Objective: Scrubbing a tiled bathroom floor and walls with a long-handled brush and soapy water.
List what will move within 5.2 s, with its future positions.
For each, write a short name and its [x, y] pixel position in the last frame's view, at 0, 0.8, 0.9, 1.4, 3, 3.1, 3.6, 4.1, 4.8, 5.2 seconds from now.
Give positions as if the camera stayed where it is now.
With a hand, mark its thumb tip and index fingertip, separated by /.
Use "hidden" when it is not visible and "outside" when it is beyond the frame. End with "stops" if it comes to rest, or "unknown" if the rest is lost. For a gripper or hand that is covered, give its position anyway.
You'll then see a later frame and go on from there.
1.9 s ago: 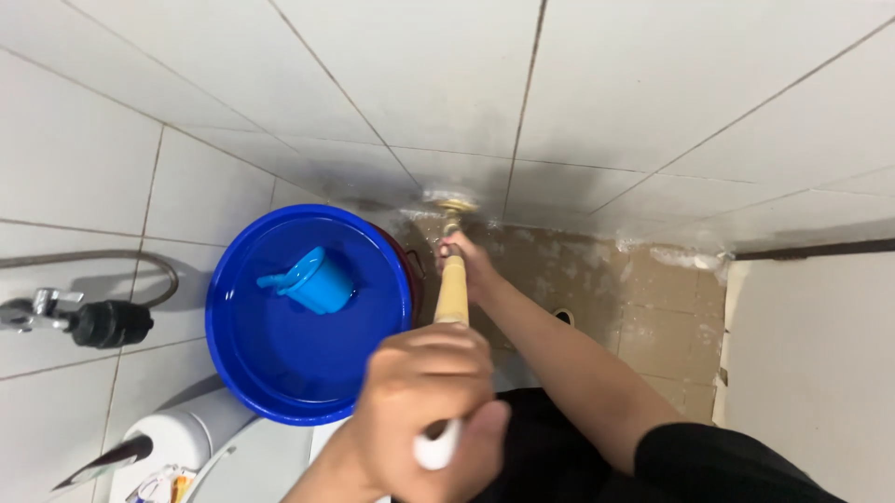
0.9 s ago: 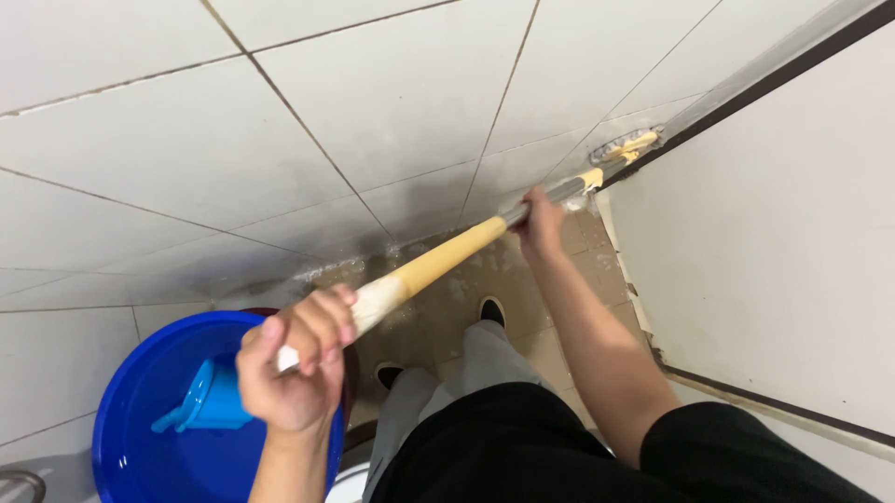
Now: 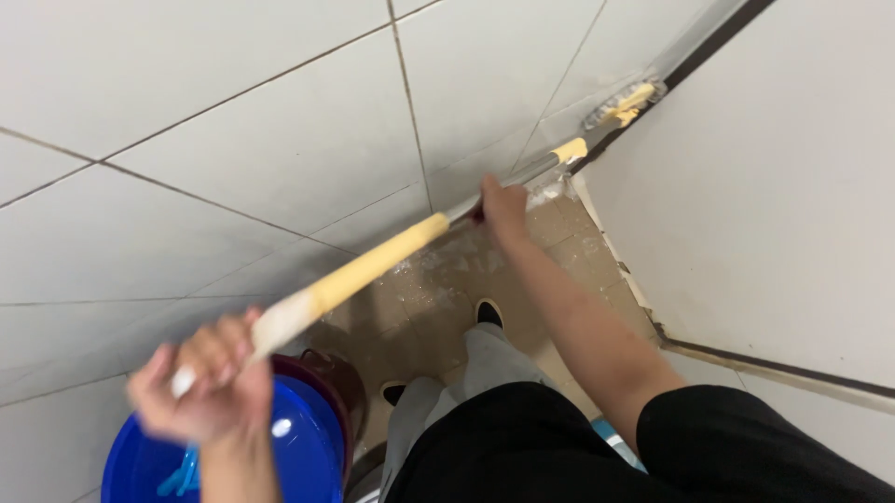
long-handled yellow scrub brush: [442, 224] [396, 256] [409, 249] [473, 219] [197, 437] [224, 409] [347, 322] [211, 422] [344, 321] [507, 221]
left hand: [157, 358]/[208, 396] [105, 426]/[167, 457] [101, 435]/[167, 464] [224, 355]/[273, 395] unknown
right hand: [484, 177]/[478, 199] [439, 213]/[435, 231] [454, 198]/[450, 222] [513, 173]/[507, 191] [217, 378]/[225, 392] [264, 344]/[271, 356] [388, 269]/[391, 276] [252, 358]/[258, 361] [374, 285]/[377, 291] [512, 195]/[510, 200]

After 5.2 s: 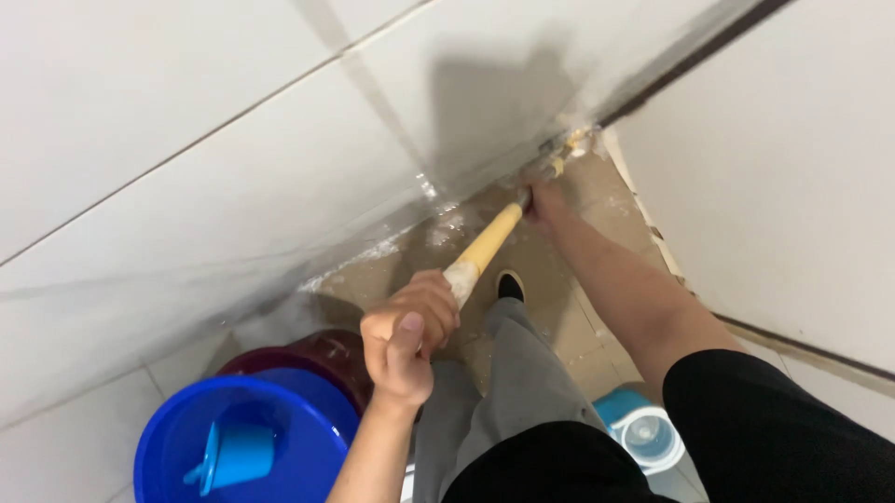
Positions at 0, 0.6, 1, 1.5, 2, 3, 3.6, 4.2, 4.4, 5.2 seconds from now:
long-handled yellow scrub brush: [512, 212] [569, 189] [453, 246] [431, 266] [543, 178] [458, 241] [381, 298] [357, 343] [300, 364] [204, 394]
left hand: [412, 319]/[425, 352] [547, 243]/[543, 270] [417, 308]/[421, 341] [445, 320]/[437, 347] [546, 194]/[542, 234] [471, 284]/[465, 310] [409, 382]/[397, 402] [351, 470]/[355, 478] [298, 484]/[310, 482] [256, 431]/[274, 429]
right hand: [517, 176]/[514, 181] [564, 166]/[562, 172] [454, 226]/[453, 227] [421, 256]/[427, 263] [528, 174]/[527, 177] [446, 231]/[448, 236] [378, 275]/[385, 278] [384, 286]/[390, 289] [335, 301]/[344, 303] [250, 363]/[258, 353]

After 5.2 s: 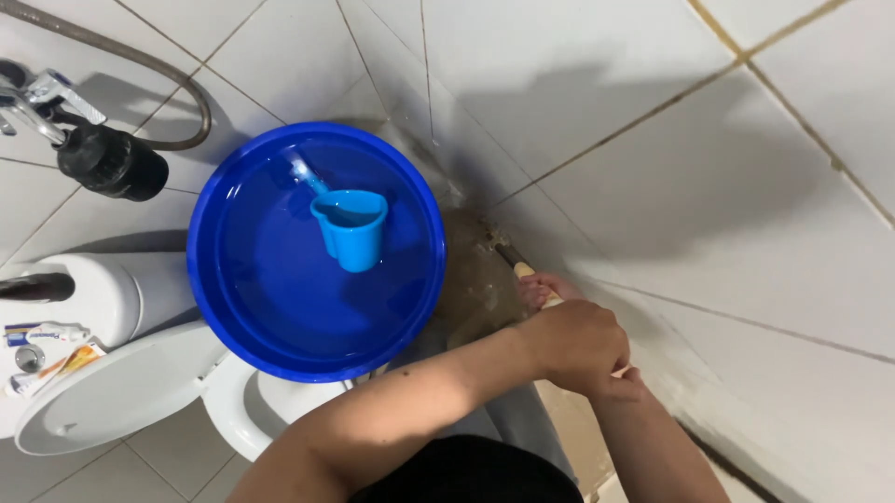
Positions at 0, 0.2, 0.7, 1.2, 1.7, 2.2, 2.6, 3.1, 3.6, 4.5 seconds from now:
long-handled yellow scrub brush: [523, 270] [501, 231] [454, 156] [499, 239] [501, 250] [462, 172] [508, 250] [576, 338] [541, 386] [527, 371]
left hand: [633, 392]/[596, 383] [609, 340]/[573, 329] [556, 235]/[532, 242] [595, 326]/[569, 327] [614, 373]/[575, 366] [562, 244]/[538, 253] [605, 332]/[576, 337] [696, 443]/[652, 438] outside outside/[402, 494]
right hand: [525, 277]/[539, 282] [508, 243]/[508, 247] [467, 174]/[456, 177] [512, 247]/[514, 257] [514, 262]/[502, 260] [476, 181]/[475, 188] [519, 255]/[525, 266] [586, 328]/[594, 339] [553, 382]/[552, 386] [560, 419]/[560, 386]

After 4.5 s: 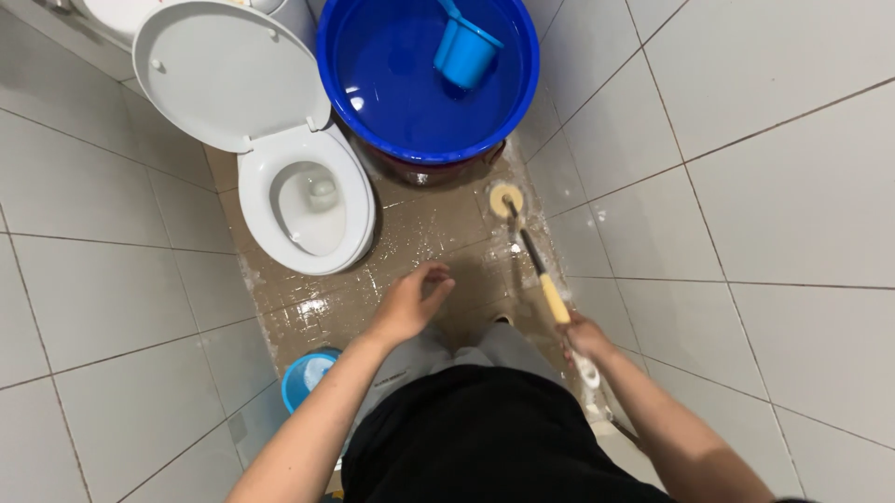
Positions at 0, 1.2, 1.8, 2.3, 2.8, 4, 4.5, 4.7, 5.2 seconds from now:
long-handled yellow scrub brush: [545, 279] [490, 283] [596, 360] [557, 241] [574, 285] [587, 169] [613, 183] [615, 165] [662, 91]
left hand: [452, 284]/[447, 269] [444, 303]/[434, 292] [441, 300]/[432, 288] [447, 290]/[436, 278] [462, 249]/[453, 243] [578, 142]/[565, 138] [639, 119]/[628, 112] [640, 121]/[629, 115] [633, 88]/[630, 75]
right hand: [557, 324]/[564, 307] [521, 334]/[520, 305] [629, 422]/[626, 394] [570, 289]/[565, 278] [592, 332]/[596, 313] [585, 192]/[585, 198] [618, 212]/[621, 215] [625, 196]/[624, 203] [684, 114]/[681, 122]

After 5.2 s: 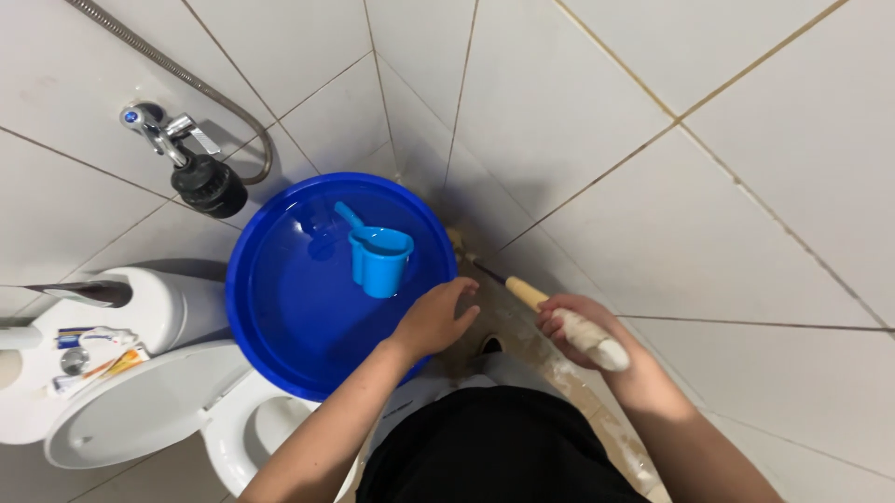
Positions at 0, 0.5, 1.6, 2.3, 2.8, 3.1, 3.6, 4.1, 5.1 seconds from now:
long-handled yellow scrub brush: [513, 285] [478, 256] [467, 251] [459, 253] [443, 206] [464, 233] [467, 216] [461, 187] [451, 219]
left hand: [475, 311]/[471, 290] [470, 234]/[495, 262] [481, 250]/[490, 257] [464, 241]/[472, 247] [443, 196]/[451, 204] [482, 228]/[489, 236] [461, 200]/[469, 203] [462, 178]/[466, 181] [473, 224]/[479, 235]
right hand: [544, 303]/[544, 311] [540, 289]/[505, 285] [522, 301]/[518, 307] [494, 283]/[475, 276] [458, 209]/[446, 206] [527, 275]/[494, 253] [507, 219]/[472, 208] [487, 183]/[466, 178] [496, 277]/[487, 287]

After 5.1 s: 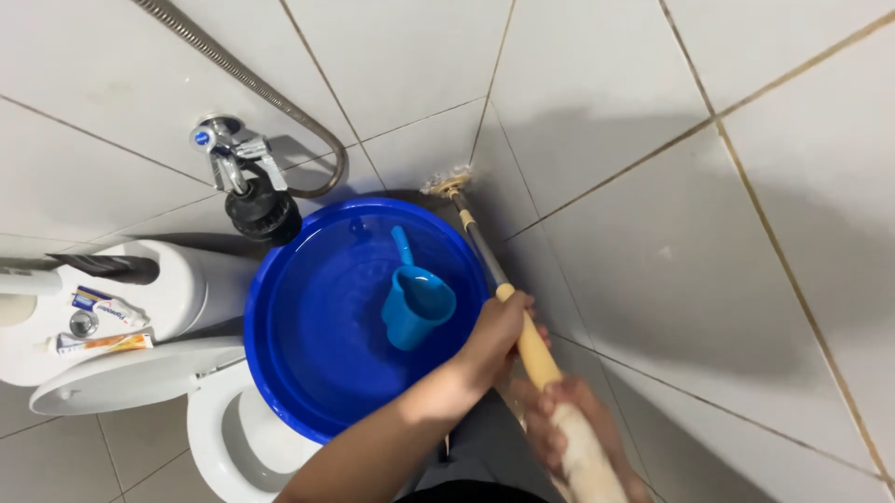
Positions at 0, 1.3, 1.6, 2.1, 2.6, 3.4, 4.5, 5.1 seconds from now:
long-handled yellow scrub brush: [506, 293] [579, 386] [605, 435] [617, 447] [552, 341] [544, 374] [567, 357] [512, 334]
left hand: [527, 296]/[531, 308] [592, 375]/[585, 380] [612, 422]/[612, 425] [633, 450]/[628, 453] [568, 339]/[561, 342] [560, 374]/[557, 377] [583, 354]/[578, 366] [536, 339]/[530, 345]
right hand: [555, 380]/[544, 391] [654, 497]/[649, 497] outside outside [609, 463]/[603, 408] [574, 470]/[582, 431] [601, 452]/[605, 409] [538, 412]/[540, 381]

